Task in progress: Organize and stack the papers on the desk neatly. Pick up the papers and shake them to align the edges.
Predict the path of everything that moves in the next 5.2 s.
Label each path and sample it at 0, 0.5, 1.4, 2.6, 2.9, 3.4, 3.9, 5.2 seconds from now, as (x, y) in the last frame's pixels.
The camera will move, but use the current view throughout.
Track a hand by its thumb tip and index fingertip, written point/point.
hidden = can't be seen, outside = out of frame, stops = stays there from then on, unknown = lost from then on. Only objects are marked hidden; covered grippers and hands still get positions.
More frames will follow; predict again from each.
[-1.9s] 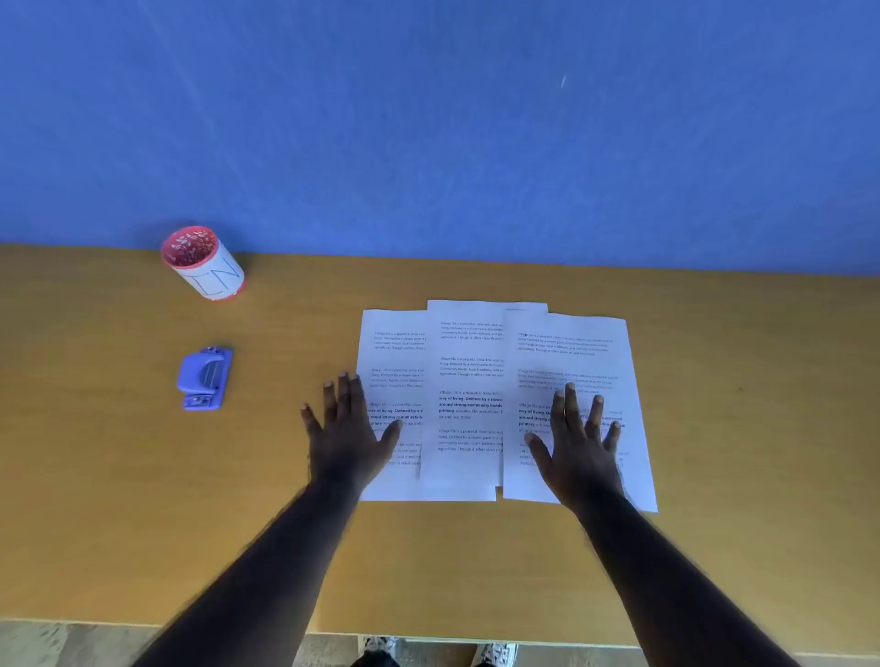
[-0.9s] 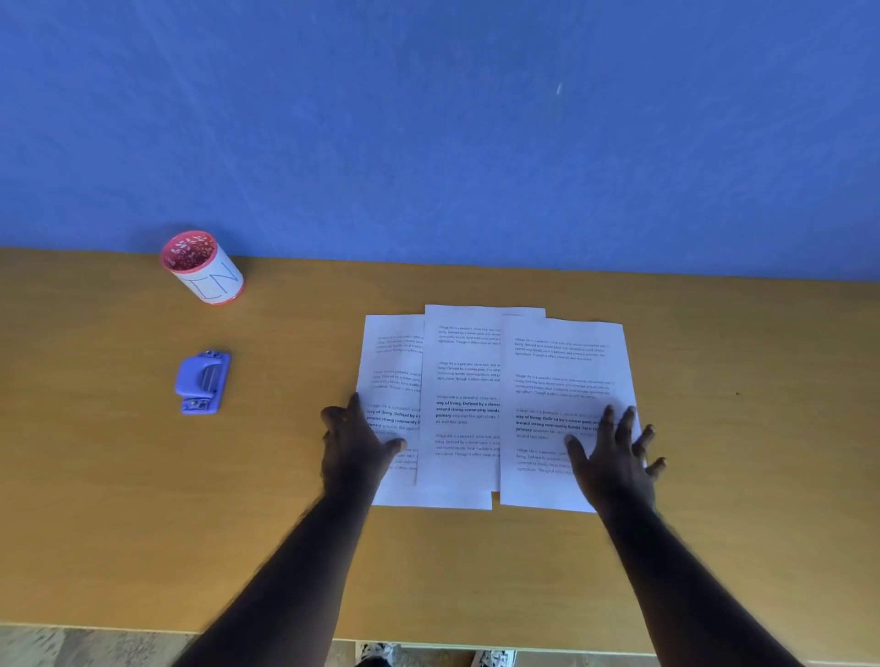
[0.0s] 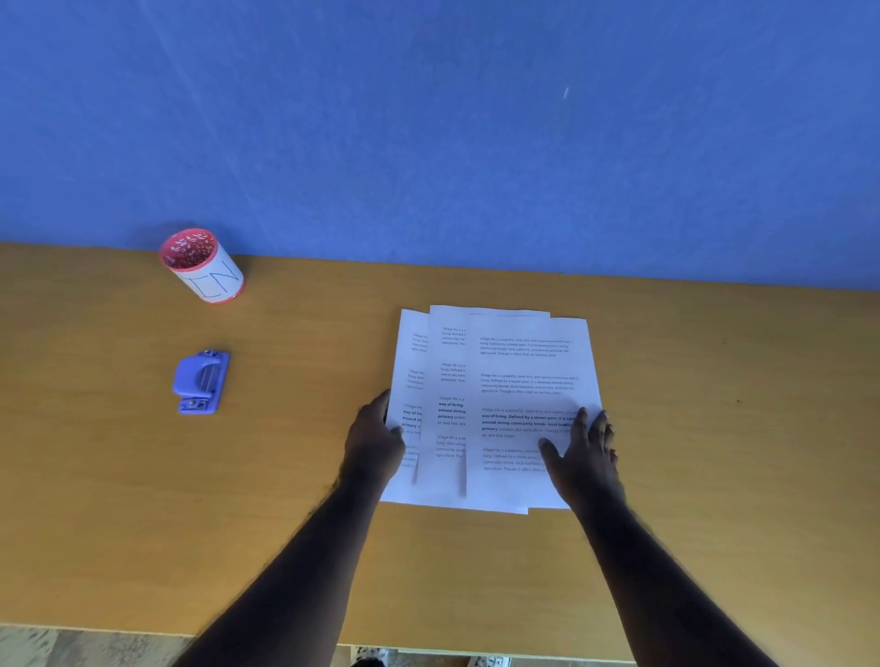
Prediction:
stack of white printed papers: (492, 407) (490, 402) (485, 407) (478, 373) (471, 360) (471, 371) (464, 362) (458, 378)
left hand: (392, 430)/(404, 391) (432, 427)/(418, 393) (426, 444)/(432, 415) (430, 368)/(433, 348) (418, 344)/(418, 315) (427, 359)/(427, 339) (418, 345)/(420, 331) (371, 389)/(372, 366)
right hand: (545, 439)/(589, 409) (513, 442)/(553, 405) (534, 432)/(522, 425) (521, 392)/(521, 368) (520, 372)/(519, 348) (511, 381)/(513, 361) (519, 378)/(532, 346) (535, 400)/(537, 381)

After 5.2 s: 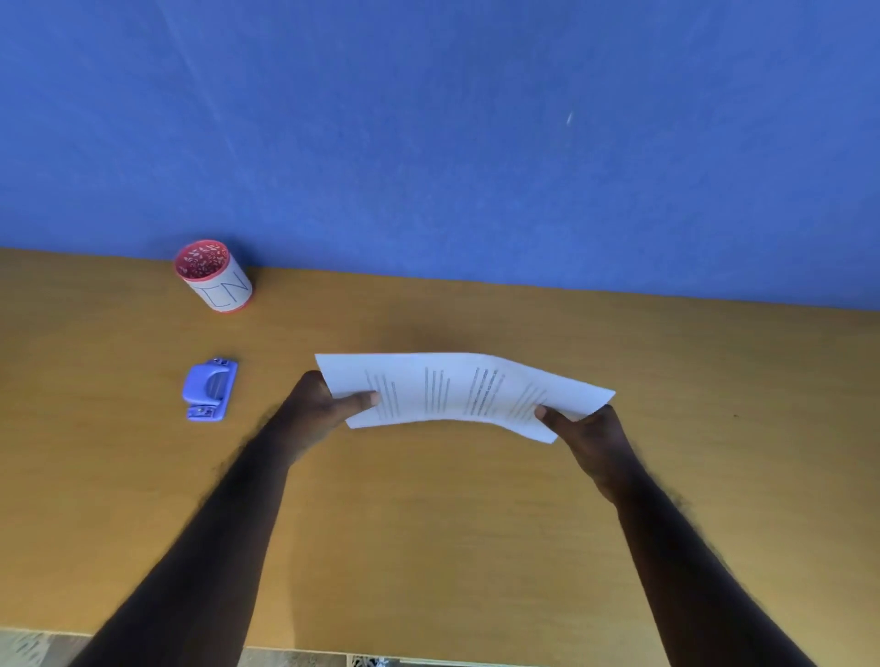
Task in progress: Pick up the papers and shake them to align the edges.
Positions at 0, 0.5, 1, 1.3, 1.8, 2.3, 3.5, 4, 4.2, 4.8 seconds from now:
stack of white printed papers: (462, 389) (456, 383) (479, 377) (481, 370) (468, 379) (448, 367) (455, 382) (454, 412) (424, 369) (418, 385)
left hand: (378, 398)/(379, 376) (379, 398)/(378, 393) (408, 420)/(409, 402) (389, 394)/(401, 384) (419, 386)/(422, 358) (407, 373)/(408, 360) (357, 390)/(364, 365) (365, 413)/(370, 403) (348, 395)/(349, 381) (383, 459)/(371, 433)
right hand: (537, 411)/(539, 393) (542, 409)/(560, 388) (517, 400)/(509, 385) (528, 395)/(515, 380) (517, 399)/(511, 382) (525, 399)/(541, 371) (536, 412)/(533, 388) (530, 427)/(536, 410) (524, 412)/(553, 389) (472, 410)/(462, 399)

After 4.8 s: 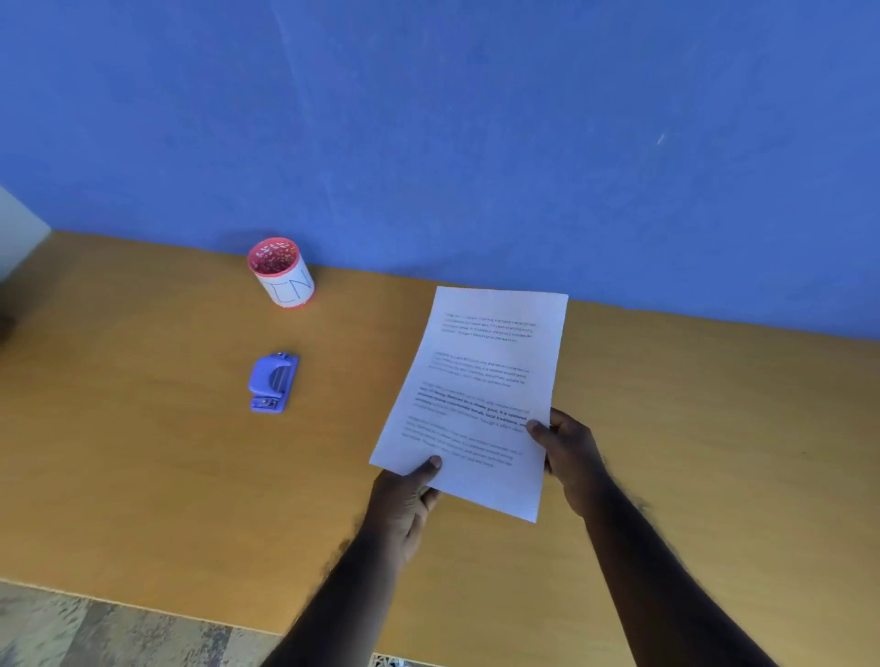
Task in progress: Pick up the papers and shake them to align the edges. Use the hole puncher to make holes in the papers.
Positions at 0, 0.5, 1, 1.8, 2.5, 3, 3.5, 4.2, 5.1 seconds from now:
stack of white printed papers: (478, 395) (472, 407) (468, 410) stops
purple-blue hole puncher: (272, 382) (271, 378) (281, 376) (374, 394) (393, 398) (395, 399) (396, 400) (344, 379) (276, 388)
left hand: (443, 466)/(429, 439) (269, 393)/(265, 382) (277, 369)/(275, 381) (371, 390)/(369, 402) (395, 393)/(387, 389) (396, 401)/(391, 401) (394, 402)/(389, 402) (335, 374)/(329, 379) (258, 378)/(244, 368)
right hand: (531, 424)/(521, 412) (515, 436)/(506, 430) stops

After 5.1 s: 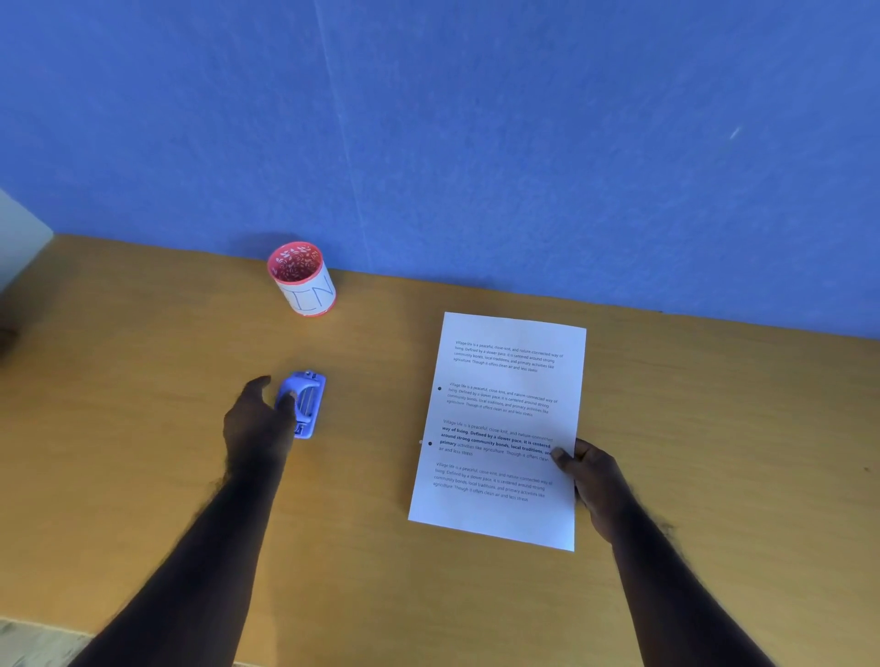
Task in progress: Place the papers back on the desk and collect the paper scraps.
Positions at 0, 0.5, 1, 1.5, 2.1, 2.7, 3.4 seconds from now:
stack of white printed papers: (503, 426) (555, 396) (582, 399) (594, 386) (794, 364) (766, 437) (757, 432)
left hand: (284, 394)/(269, 383) (479, 386)/(478, 366) (520, 398)/(532, 384) (524, 393)/(544, 383) (705, 368)/(720, 361) (701, 423)/(700, 395) (709, 415)/(688, 388)
right hand: (554, 453)/(544, 446) (614, 436)/(601, 422) (640, 422)/(678, 452) (653, 425)/(650, 412) (859, 425)/(859, 408) (842, 465)/(837, 450) (853, 474)/(845, 440)

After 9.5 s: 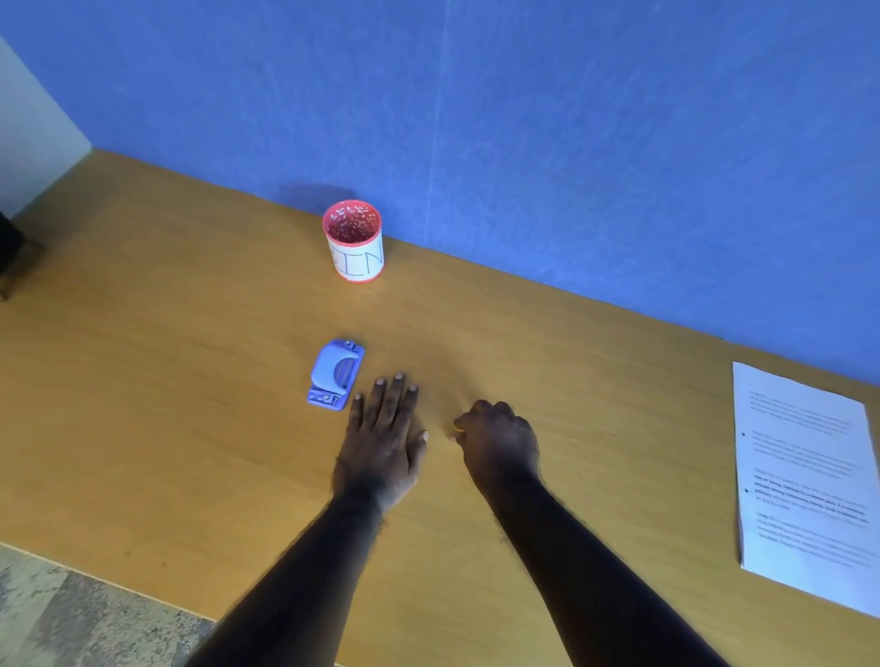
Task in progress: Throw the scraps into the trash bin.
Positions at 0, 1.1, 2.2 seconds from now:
right hand: (459, 439)/(462, 427) (455, 431)/(466, 434) (372, 217)/(380, 230)

